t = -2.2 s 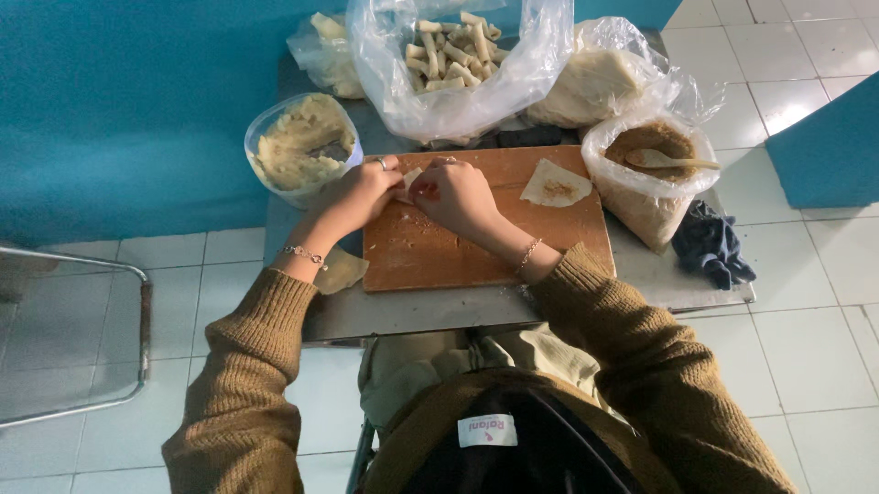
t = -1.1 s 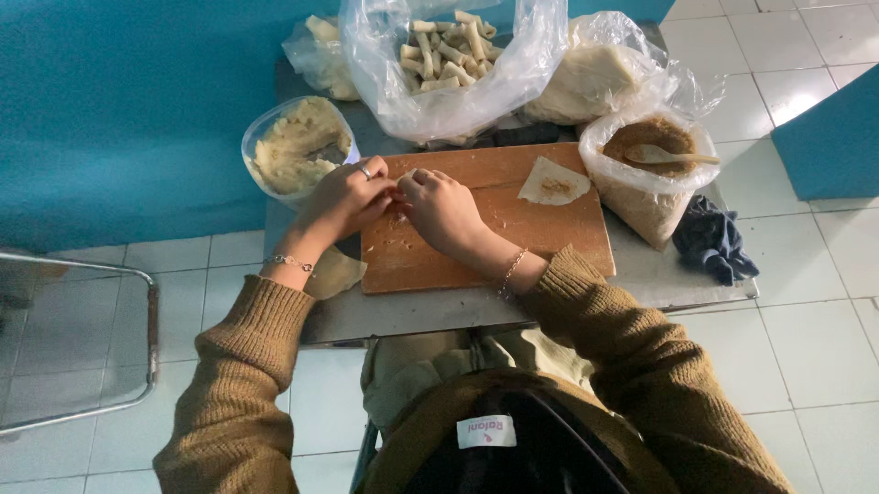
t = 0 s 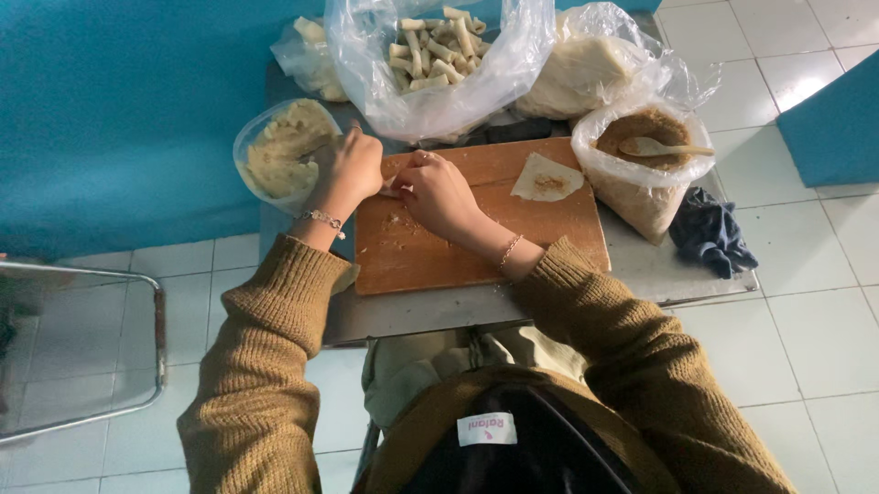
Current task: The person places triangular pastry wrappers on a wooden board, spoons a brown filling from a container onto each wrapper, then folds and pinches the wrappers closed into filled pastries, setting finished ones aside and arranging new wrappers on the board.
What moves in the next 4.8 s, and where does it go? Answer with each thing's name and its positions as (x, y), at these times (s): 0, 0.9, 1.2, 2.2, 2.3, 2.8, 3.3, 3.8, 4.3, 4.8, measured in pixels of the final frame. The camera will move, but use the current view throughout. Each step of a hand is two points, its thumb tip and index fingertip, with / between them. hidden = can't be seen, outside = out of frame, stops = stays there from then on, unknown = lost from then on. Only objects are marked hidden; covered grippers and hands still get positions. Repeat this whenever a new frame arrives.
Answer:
pastry wrapper with brown filling: (390, 188) (394, 175) (399, 171) (402, 161) (404, 162) (401, 155) (398, 152) hidden hidden hidden
left hand: (383, 175)/(370, 156) (386, 185)/(393, 172) (391, 178)/(400, 165) (389, 230)/(393, 213) (394, 234)/(397, 219) (397, 241)/(401, 228) (399, 240)/(404, 229) (402, 235)/(407, 225) (512, 188)/(498, 182) (509, 182)/(514, 181)
right hand: (402, 190)/(399, 189) (404, 186)/(401, 178) (409, 187)/(404, 170) (422, 164)/(398, 144) (422, 165)/(397, 151) (417, 162)/(400, 146) (421, 157)/(403, 141) (456, 101)/(458, 44) (591, 181)/(586, 166) (573, 178)/(573, 168)

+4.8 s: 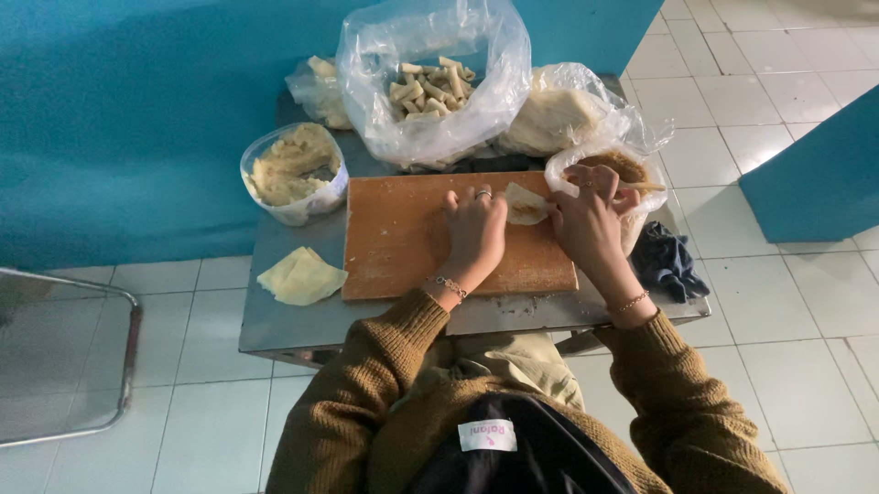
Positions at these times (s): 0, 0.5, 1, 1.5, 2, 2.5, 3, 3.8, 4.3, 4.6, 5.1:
pastry wrapper with brown filling: (526, 206) (530, 207) (536, 209) (526, 206) (525, 205) (524, 204) (521, 200) (521, 197) (521, 195) (514, 193) (516, 191)
left hand: (492, 213)/(496, 213) (513, 206)/(518, 199) (519, 210)/(529, 192) (509, 216)/(516, 212) (516, 209)/(521, 207) (518, 217)/(514, 217) (520, 231)/(509, 220) (521, 217)/(511, 214) (519, 215)/(514, 211) (516, 204)/(506, 208) (511, 209)/(509, 208)
right hand: (550, 212)/(550, 204) (546, 204)/(548, 198) (552, 218)/(551, 210) (541, 208)/(542, 200) (541, 212)/(528, 173) (542, 226)/(518, 181) (538, 211)/(521, 187) (538, 222)/(532, 213) (533, 205)/(525, 193) (527, 207)/(525, 202) (534, 211)/(531, 205)

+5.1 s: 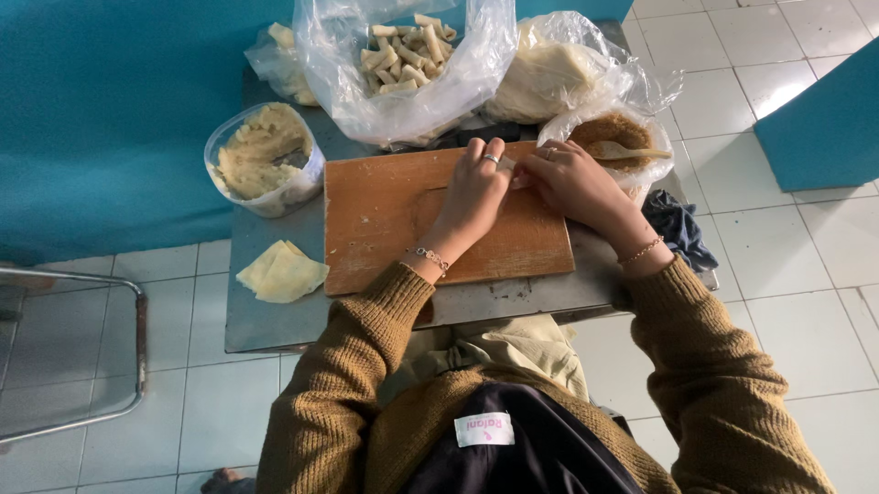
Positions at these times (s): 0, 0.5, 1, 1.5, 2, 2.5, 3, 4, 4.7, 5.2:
pastry wrapper with brown filling: (507, 166) (510, 166) (505, 164) (511, 167) (508, 165) (497, 162) (497, 154) (424, 52) hidden hidden
triangular pastry wrapper: hidden hidden hidden hidden hidden hidden hidden (283, 267) (311, 267) (422, 277)
left hand: (506, 180)/(504, 179) (510, 186)/(503, 179) (510, 176)/(499, 175) (509, 175)/(506, 168) (503, 165)/(498, 169) (488, 158)/(482, 161) (365, 240)/(370, 231) (280, 264)/(262, 258) (296, 265)/(284, 264) (418, 271)/(410, 238)
right hand: (531, 181)/(528, 175) (526, 191)/(524, 180) (525, 175)/(518, 172) (527, 181)/(521, 164) (525, 168)/(518, 163) (521, 177)/(506, 152) (516, 154)/(495, 127) (439, 70)/(434, 52) (430, 235)/(417, 214) (445, 277)/(432, 261)

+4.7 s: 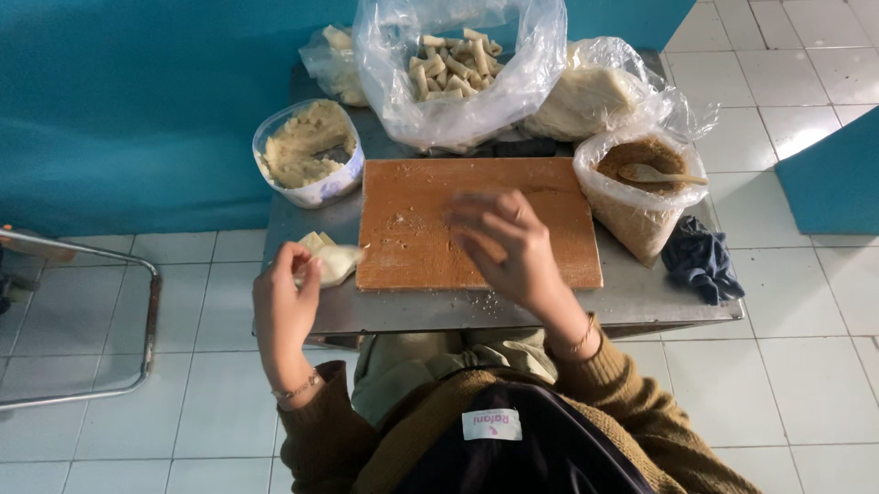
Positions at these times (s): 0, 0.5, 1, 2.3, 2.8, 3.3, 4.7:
triangular pastry wrapper: (334, 262) (444, 282) (567, 217) (557, 254) stops
stack of triangular pastry wrappers: (317, 248) (317, 248) (317, 248) (314, 260) (324, 272) (493, 273) (494, 277)
left hand: (319, 259)/(308, 257) (442, 275)/(436, 242) (296, 249)/(274, 239) (327, 265)/(296, 242) (329, 266)/(311, 261) (488, 308)/(491, 268) (497, 306)/(494, 273)
right hand: (457, 240)/(448, 218) (467, 283)/(457, 266) (574, 218)/(573, 211) (572, 274)/(571, 243) (531, 294)/(524, 271) (510, 295)/(510, 278) (512, 305)/(508, 294)

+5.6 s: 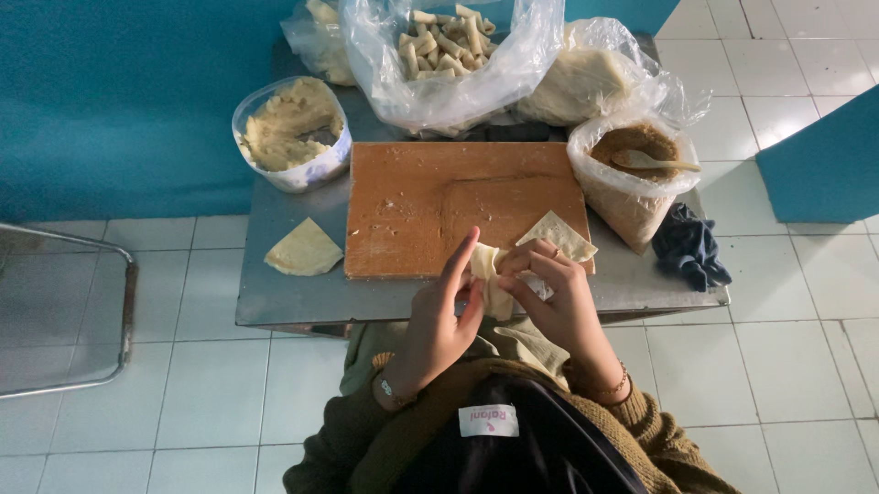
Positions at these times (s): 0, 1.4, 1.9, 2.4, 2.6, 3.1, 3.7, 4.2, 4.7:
stack of triangular pastry wrappers: (485, 265) (420, 239) (445, 255) (446, 260) (448, 263) (443, 264) (333, 248) (362, 253) (413, 241)
triangular pastry wrapper: (501, 291) (472, 234) (459, 229) stops
triangular pastry wrapper: hidden hidden hidden hidden (472, 232) (487, 230) (396, 211) (391, 228) (391, 228)
left hand: (482, 286)/(468, 229) (409, 253)/(369, 218) (449, 276)/(435, 244) (461, 278)/(435, 241) (453, 277)/(425, 244) (428, 279)/(396, 247) (311, 262)/(272, 249) (350, 254)/(312, 239) (428, 270)/(387, 230)
right hand: (501, 285)/(509, 275) (474, 270)/(480, 247) (461, 276)/(461, 255) (481, 266)/(475, 262) (498, 235)/(492, 239) (525, 214)/(503, 209) (407, 225)/(407, 219) (431, 239)/(431, 225) (437, 264)/(437, 250)

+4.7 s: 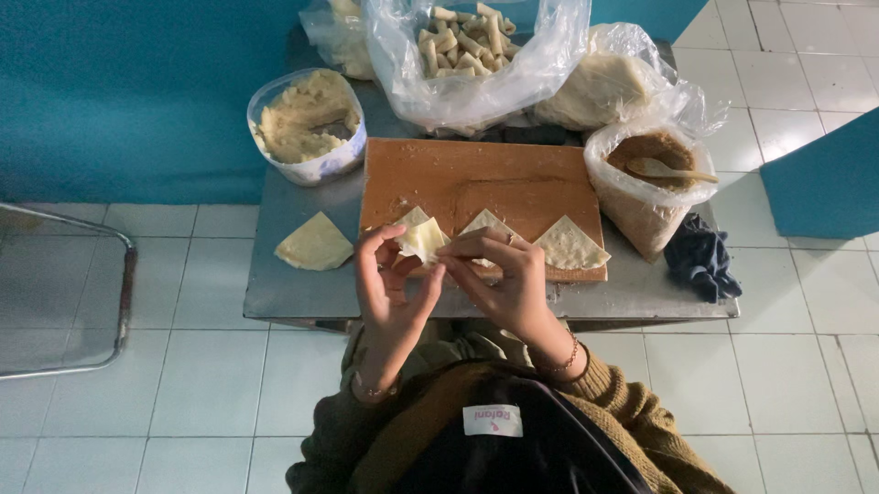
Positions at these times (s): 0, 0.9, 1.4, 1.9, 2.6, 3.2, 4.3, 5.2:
stack of triangular pastry wrappers: (423, 240) (439, 248) (442, 248) (438, 250) (431, 262) (370, 251) (351, 237) (431, 246)
triangular pastry wrapper: hidden hidden hidden hidden (468, 238) (514, 201) (414, 175) (414, 175)
left hand: (437, 269)/(398, 227) (444, 269)/(412, 236) (445, 272)/(426, 249) (444, 272)/(416, 233) (413, 269)/(378, 241) (342, 272)/(303, 264) (342, 248)/(299, 235) (423, 267)/(384, 254)
right hand: (447, 264)/(447, 250) (457, 267)/(455, 255) (455, 272)/(457, 257) (457, 271)/(458, 261) (503, 219)/(484, 214) (540, 197)/(519, 191) (433, 163)/(427, 154) (509, 212)/(492, 211)

